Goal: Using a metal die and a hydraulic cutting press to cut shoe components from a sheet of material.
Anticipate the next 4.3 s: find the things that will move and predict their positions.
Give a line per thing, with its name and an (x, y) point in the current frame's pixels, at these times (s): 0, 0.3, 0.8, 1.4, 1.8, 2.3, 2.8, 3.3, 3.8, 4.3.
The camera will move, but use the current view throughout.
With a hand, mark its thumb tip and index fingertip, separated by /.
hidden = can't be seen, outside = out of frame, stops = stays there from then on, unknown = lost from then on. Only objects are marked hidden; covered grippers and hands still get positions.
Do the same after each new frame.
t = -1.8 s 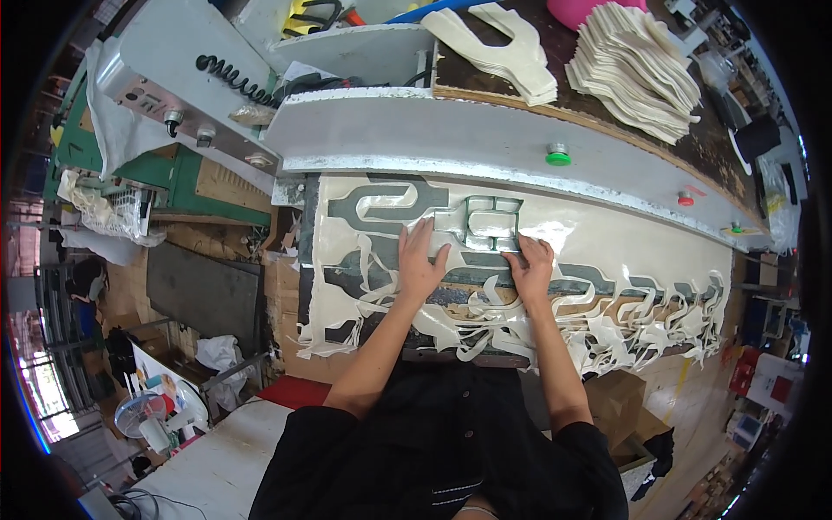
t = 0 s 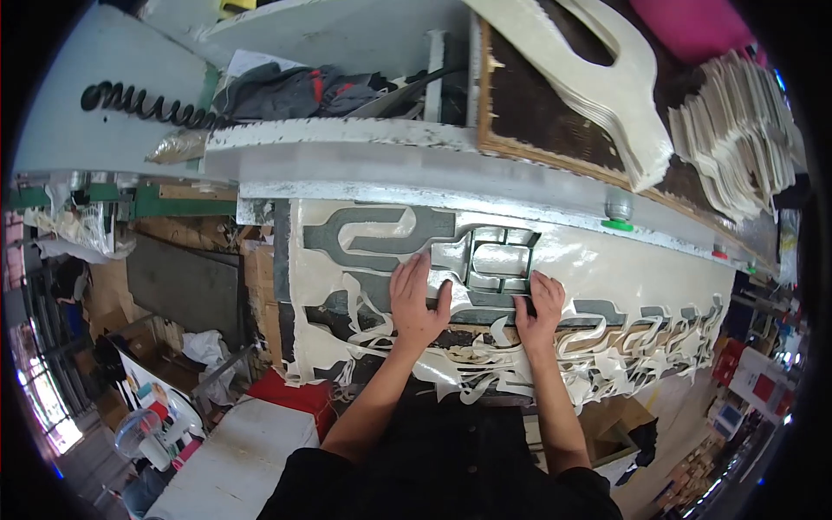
green metal cutting die: (489, 261) (486, 257) (494, 264) hidden hidden hidden (497, 267) (507, 248) (533, 278) (531, 238)
cream material sheet: (553, 273) (553, 273) (544, 278) (565, 265) (520, 282) (520, 282) (543, 271) (533, 269) stops
sliding press table: (501, 312) (501, 312) (506, 305) (541, 288) (503, 297) (503, 297) (526, 293) (515, 299) stops
left hand: (449, 282)/(428, 253) (444, 281)/(423, 253) (451, 276)/(430, 248) (638, 377)/(609, 378) unknown
right hand: (521, 296)/(531, 273) (514, 293)/(525, 271) (514, 313)/(536, 287) (485, 387)/(499, 353) (478, 379)/(504, 348) (476, 377)/(508, 349) (508, 379)/(520, 365) (552, 263)/(557, 260) (511, 316)/(534, 302) (542, 255)/(564, 229)

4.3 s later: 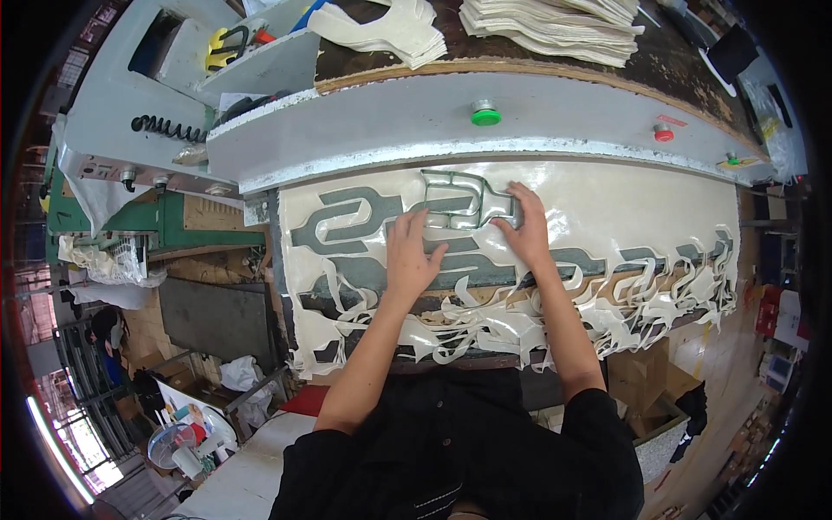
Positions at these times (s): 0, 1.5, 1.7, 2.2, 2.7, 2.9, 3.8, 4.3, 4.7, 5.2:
cream material sheet: (520, 247) (520, 247) (520, 247) (520, 247) (520, 247) (520, 247) (510, 246) (511, 246) (508, 271) (517, 253)
left hand: (442, 236)/(427, 212) (435, 242)/(426, 225) (435, 243)/(427, 226) (440, 243)/(415, 214) (437, 242)/(429, 223) (437, 242)/(428, 224) (439, 350)/(435, 331) (424, 352)/(418, 337) (417, 351)/(405, 335) (418, 356)/(407, 341)
right hand: (493, 219)/(507, 191) (505, 218)/(513, 188) (505, 218)/(513, 188) (507, 217)/(516, 186) (508, 217)/(516, 187) (507, 217)/(516, 187) (483, 232)/(493, 221) (470, 305)/(478, 293) (469, 351)/(477, 332) (472, 354)/(481, 337)

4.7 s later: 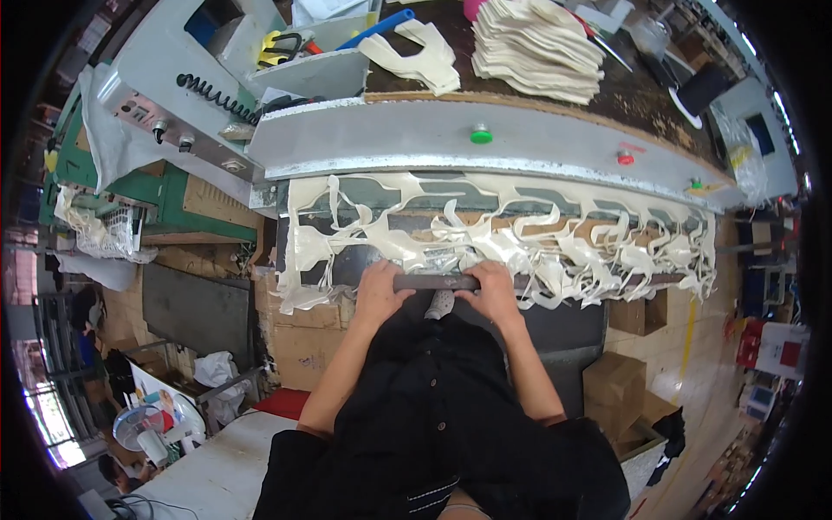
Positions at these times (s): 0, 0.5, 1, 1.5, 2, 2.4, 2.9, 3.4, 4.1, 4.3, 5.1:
green metal cutting die: hidden hidden (450, 166) (427, 126) (483, 168) (499, 182) (460, 249) (408, 252) (417, 269) (432, 262) (478, 257)
cream material sheet: (494, 214) (501, 211) (515, 209) stops
sliding press table: (484, 231) (488, 228) (511, 234) stops
cream fork-shaped cut piece: hidden hidden hidden hidden hidden (489, 162) (453, 230) (410, 233) (419, 252) (448, 255) (484, 230)
cream fork-shaped cut piece: hidden hidden hidden hidden hidden hidden hidden (480, 217) (520, 243) (531, 230) (491, 237)
left hand: (410, 292)/(400, 273) (411, 293)/(401, 277) (496, 178)/(491, 159) (440, 132)/(428, 102) (457, 135)/(445, 126) (450, 155)/(435, 145) (429, 235)/(395, 221) (390, 249)/(358, 237) (406, 264)/(376, 253) (445, 271)/(409, 245) (502, 263)/(475, 241)
right hand: (460, 294)/(468, 274) (463, 296)/(471, 279) (514, 176)/(514, 174) (495, 198)/(505, 180) (504, 213)/(527, 187) (512, 195)/(517, 167) (477, 233)/(460, 214) (488, 206)/(492, 195) (523, 247)/(525, 244) (533, 240)/(527, 239) (503, 268)/(492, 236)

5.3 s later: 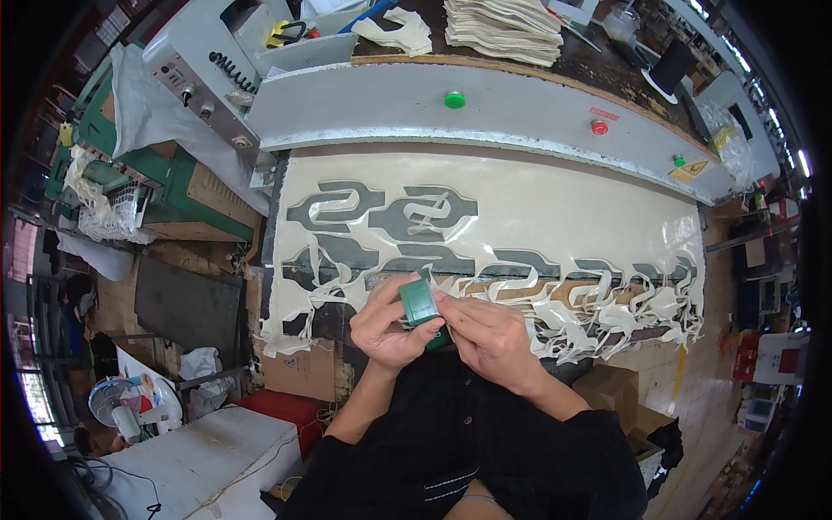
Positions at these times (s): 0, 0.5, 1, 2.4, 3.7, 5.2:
green metal cutting die: (421, 307) (440, 303) (436, 293) hidden (387, 245) (387, 245)
small stack of cream cut pieces: (400, 35) (400, 35) (400, 35) (400, 35) (396, 40) (495, 209)
cream fork-shaped cut piece: (428, 279) (464, 291) (460, 281) (547, 227) (468, 244) (509, 196)
cream fork-shaped cut piece: (434, 289) (468, 294) (464, 283) (547, 227) (468, 244) (509, 196)
left hand: (446, 319)/(419, 292) (459, 313)/(447, 293) (454, 298)/(440, 285) (458, 262)/(448, 243) (387, 68)/(401, 56) (472, 219)/(508, 196)
right hand: (452, 322)/(436, 297) (453, 320)/(464, 284) (461, 281)/(457, 268) (574, 217)/(569, 209) (464, 251)/(473, 247) (513, 219)/(509, 191)

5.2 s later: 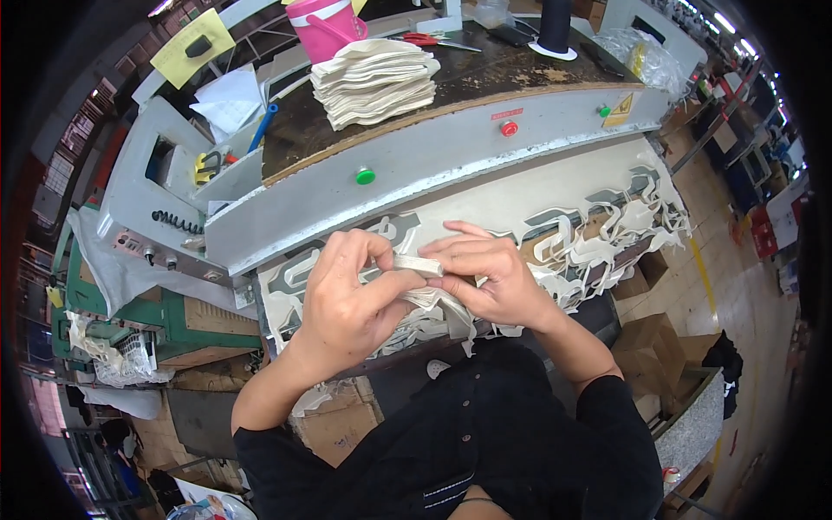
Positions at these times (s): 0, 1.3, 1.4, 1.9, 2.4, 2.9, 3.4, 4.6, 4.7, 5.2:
green metal cutting die: (371, 308) (371, 308) (371, 308) (371, 308) (371, 308) (380, 316) (382, 304) (452, 234) (455, 232) (456, 240)
cream material sheet: (501, 227) (501, 227) (501, 227) (501, 227) (472, 255) (464, 258) (456, 265) stops
sliding press table: (520, 247) (520, 247) (520, 247) (520, 247) (472, 271) (466, 279) (462, 286) stops
small stack of cream cut pieces: (420, 276) (491, 78) (492, 74) (497, 73) (492, 65) stops
cream fork-shaped cut piece: (420, 269) (492, 75) (494, 72) (498, 70) hidden hidden hidden hidden hidden hidden
cream fork-shaped cut piece: (420, 269) (492, 75) (494, 72) (498, 70) hidden hidden hidden hidden hidden hidden
left hand: (400, 298)/(414, 278) (469, 73)/(448, 62) (482, 78)/(473, 45) (486, 88)/(487, 49) (451, 344)/(439, 332) (399, 309)/(380, 293) (373, 289)/(361, 282) (430, 253)/(428, 264) (435, 256)/(422, 257) (434, 270)/(423, 260)
right hand: (433, 281)/(420, 264) (498, 73)/(475, 47) (497, 69)/(471, 46) (499, 68)/(471, 46) (514, 318)/(509, 294) (513, 335)/(517, 317) (471, 258)/(466, 243) (487, 258)/(484, 239) (484, 243)/(484, 223) (481, 260)/(481, 241)

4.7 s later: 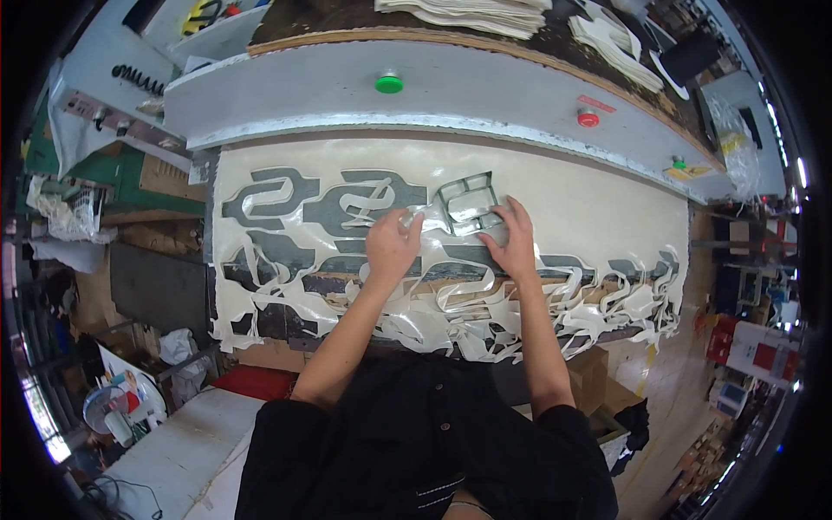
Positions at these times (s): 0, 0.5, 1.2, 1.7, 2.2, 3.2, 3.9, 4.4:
cream material sheet: (452, 243) (452, 243) (452, 243) (452, 243) (452, 243) (478, 259) (490, 239) (490, 239)
sliding press table: (449, 270) (449, 270) (449, 270) (449, 270) (449, 270) (464, 275) (477, 265) (477, 265)
left hand: (423, 221)/(407, 214) (414, 234)/(406, 217) (413, 238)/(404, 223) (411, 243)/(405, 229) (412, 240)/(404, 227) (406, 253)/(386, 255) (399, 315)/(396, 297) (466, 264)/(453, 251)
right hand: (486, 230)/(497, 209) (473, 245)/(483, 225) (480, 252)/(484, 232) (482, 257)/(485, 238) (483, 256)/(487, 234) (443, 330)/(450, 308) (458, 315)/(477, 295) (518, 268)/(525, 259)

